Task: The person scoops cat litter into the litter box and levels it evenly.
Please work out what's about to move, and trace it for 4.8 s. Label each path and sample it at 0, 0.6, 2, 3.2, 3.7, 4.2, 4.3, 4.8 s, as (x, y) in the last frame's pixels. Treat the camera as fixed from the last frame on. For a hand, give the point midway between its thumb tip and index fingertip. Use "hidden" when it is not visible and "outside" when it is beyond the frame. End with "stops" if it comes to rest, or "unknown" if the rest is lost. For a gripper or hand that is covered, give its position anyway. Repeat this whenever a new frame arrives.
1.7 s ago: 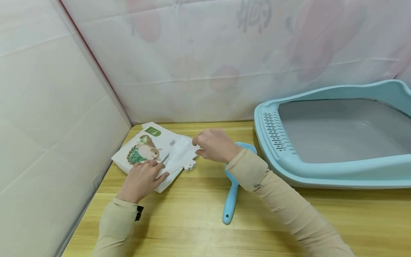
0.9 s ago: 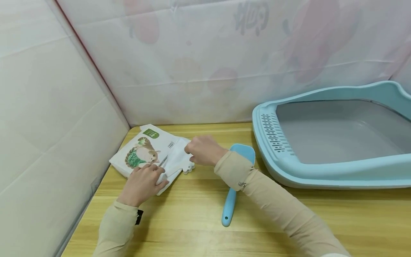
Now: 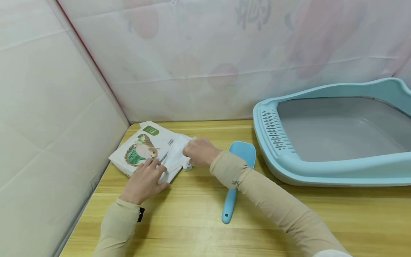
white bag sealing clip: (186, 165) (185, 165) hidden (174, 164) (174, 163) (176, 162) (176, 161) (179, 158)
blue plastic scoop: (234, 186) (234, 186) (234, 186) (234, 186) (234, 178) stops

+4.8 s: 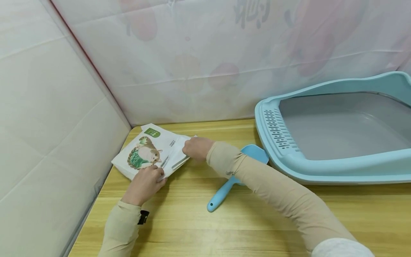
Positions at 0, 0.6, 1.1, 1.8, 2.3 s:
white bag sealing clip: (181, 160) (185, 155) (189, 150) (193, 145) (197, 141)
right hand: (199, 155) (202, 150) (205, 146) (211, 141) (215, 138)

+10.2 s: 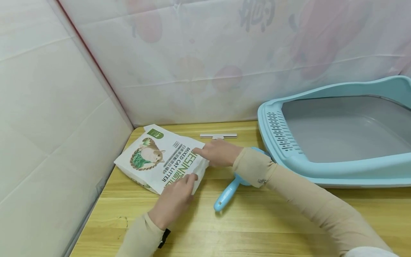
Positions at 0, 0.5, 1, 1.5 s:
left hand: (200, 187) (210, 200) (191, 178) (192, 180)
right hand: (210, 160) (222, 174) (219, 166) (220, 163)

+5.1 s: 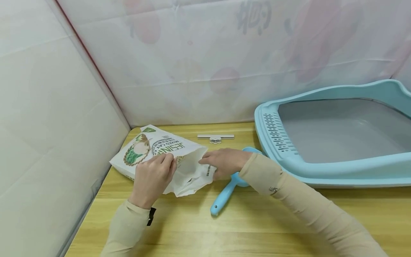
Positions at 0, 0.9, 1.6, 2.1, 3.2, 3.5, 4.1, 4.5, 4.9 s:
blue plastic scoop: (236, 181) (236, 181) (236, 181) (236, 181) (234, 173) (237, 163) (239, 157) (240, 157) (236, 155)
right hand: (212, 171) (219, 173) (226, 183) (231, 198) (227, 205) (238, 194) (255, 178) (252, 172) (259, 165)

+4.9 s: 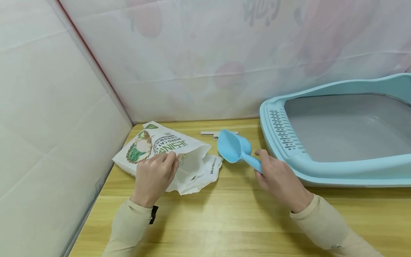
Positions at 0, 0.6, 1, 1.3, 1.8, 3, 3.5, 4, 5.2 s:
blue plastic scoop: (241, 153) (241, 152) (240, 156) (240, 156) (235, 161) (226, 164) (218, 164) (214, 161) (204, 160)
right hand: (264, 164) (267, 166) (266, 165) (267, 164) (263, 170) (251, 173) (244, 170) (239, 164) (227, 163)

